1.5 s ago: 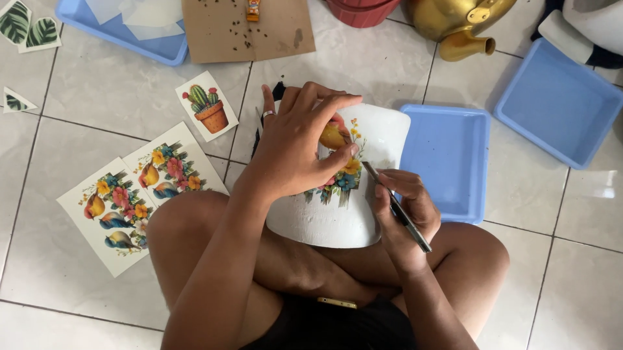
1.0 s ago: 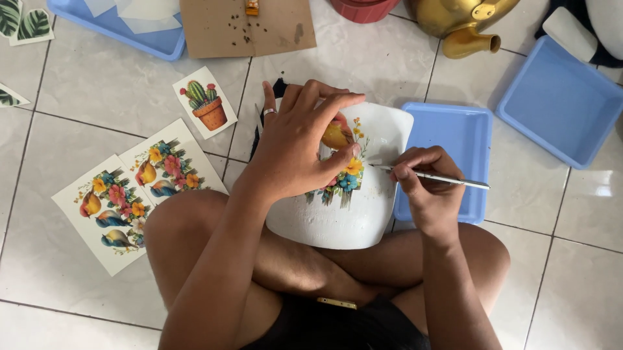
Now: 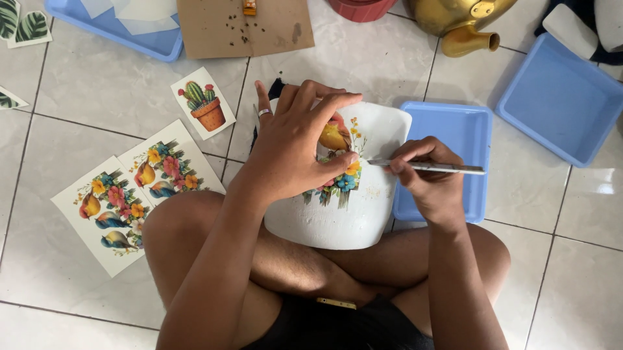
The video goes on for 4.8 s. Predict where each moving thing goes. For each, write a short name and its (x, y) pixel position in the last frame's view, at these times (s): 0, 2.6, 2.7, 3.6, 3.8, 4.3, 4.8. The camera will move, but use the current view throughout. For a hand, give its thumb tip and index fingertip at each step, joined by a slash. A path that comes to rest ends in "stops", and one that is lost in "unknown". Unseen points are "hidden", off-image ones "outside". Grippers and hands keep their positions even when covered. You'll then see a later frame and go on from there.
slim metal craft knife: (426, 166) (440, 247) (441, 247) (430, 214) (420, 193) (427, 188) (466, 220)
right hand: (393, 161)/(402, 163) (428, 238)/(421, 250) (431, 236)/(419, 245) (400, 194)/(407, 187) (391, 178)/(399, 172) (404, 173)/(409, 171) (459, 201)/(447, 203)

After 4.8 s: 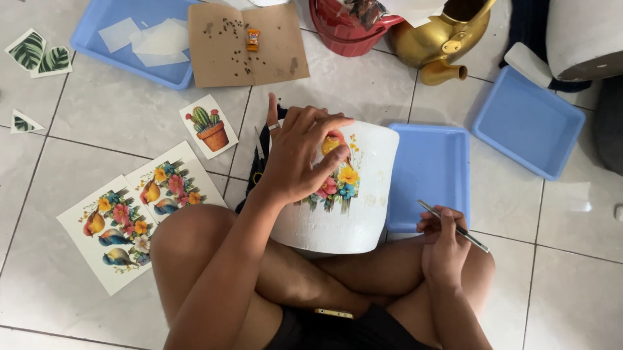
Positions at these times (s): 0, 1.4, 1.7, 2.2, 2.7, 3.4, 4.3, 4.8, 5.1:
slim metal craft knife: (454, 227) (383, 226) (393, 199) (414, 200) (422, 188) (422, 184) (412, 194) (419, 202) (411, 205)
left hand: (343, 148)/(351, 124) (337, 143)/(353, 122) (341, 145)/(353, 124) (347, 155)/(351, 123) (348, 152)/(352, 124) (346, 147)/(354, 123) (347, 142)/(348, 95) (346, 142)/(353, 109) (345, 140)/(353, 115)
right hand: (446, 209)/(436, 212) (373, 213)/(378, 199) (385, 187)/(390, 172) (398, 191)/(399, 181) (398, 187)/(401, 180) (399, 175)/(407, 178) (395, 184)/(392, 178) (403, 183)/(403, 183) (393, 185)/(396, 185)

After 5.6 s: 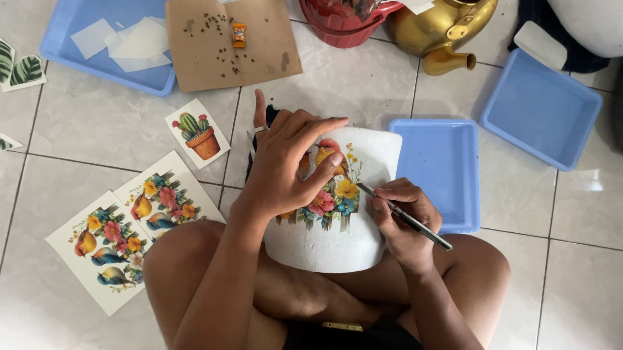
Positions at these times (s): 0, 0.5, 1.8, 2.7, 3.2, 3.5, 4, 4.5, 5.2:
slim metal craft knife: (404, 216) (405, 212) (400, 217) (425, 171) (414, 164) (412, 161) (412, 161) (409, 159) (410, 155)
left hand: (338, 153)/(346, 126) (337, 153)/(346, 126) (337, 153)/(346, 126) (334, 161)/(345, 132) (330, 165)/(342, 127) (330, 165)/(342, 127) (337, 172)/(342, 126) (344, 191)/(336, 123) (345, 190)/(337, 123)
right hand: (377, 200)/(381, 197) (377, 199)/(380, 194) (375, 204)/(379, 200) (391, 178)/(396, 176) (380, 175)/(386, 175) (379, 174)/(384, 174) (379, 176)/(384, 174) (381, 179)/(381, 168) (384, 170)/(387, 167)

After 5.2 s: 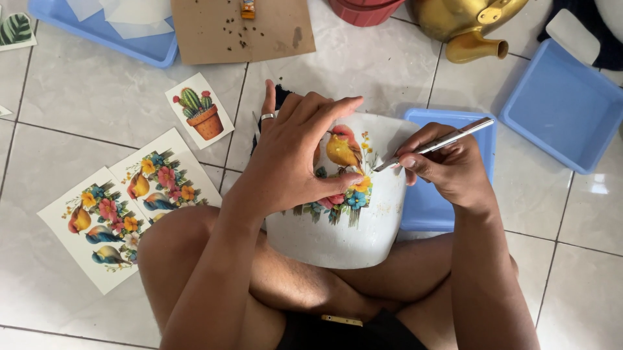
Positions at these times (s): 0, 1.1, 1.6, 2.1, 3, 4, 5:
slim metal craft knife: (433, 145) (433, 203) (438, 203) (466, 165) (475, 245) (476, 243) (511, 309)
left hand: (362, 179)/(360, 104) (364, 177)/(362, 100) (365, 177)/(363, 101) (364, 163)/(363, 104) outside outside outside/(344, 339)
right hand: (403, 160)/(406, 156) (405, 184)/(416, 192) (412, 181)/(423, 190) (462, 149)/(458, 163) (461, 225)/(453, 234) (469, 224)/(449, 227) (515, 293)/(490, 276)

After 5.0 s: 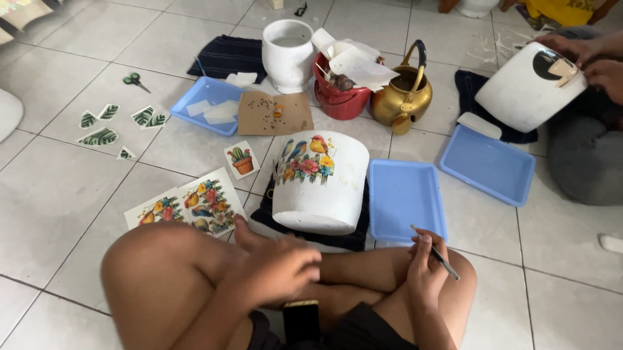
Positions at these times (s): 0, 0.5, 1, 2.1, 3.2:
slim metal craft knife: (435, 253) (444, 242) (433, 231) (367, 172) (350, 169)
white pot with bird and flower decal: (319, 182) (319, 182) (319, 182) (312, 171) (311, 169)
right hand: (430, 234)/(417, 233) (442, 226)/(429, 222) (434, 220)/(421, 210) (359, 162)/(361, 159) (340, 161)/(341, 159)

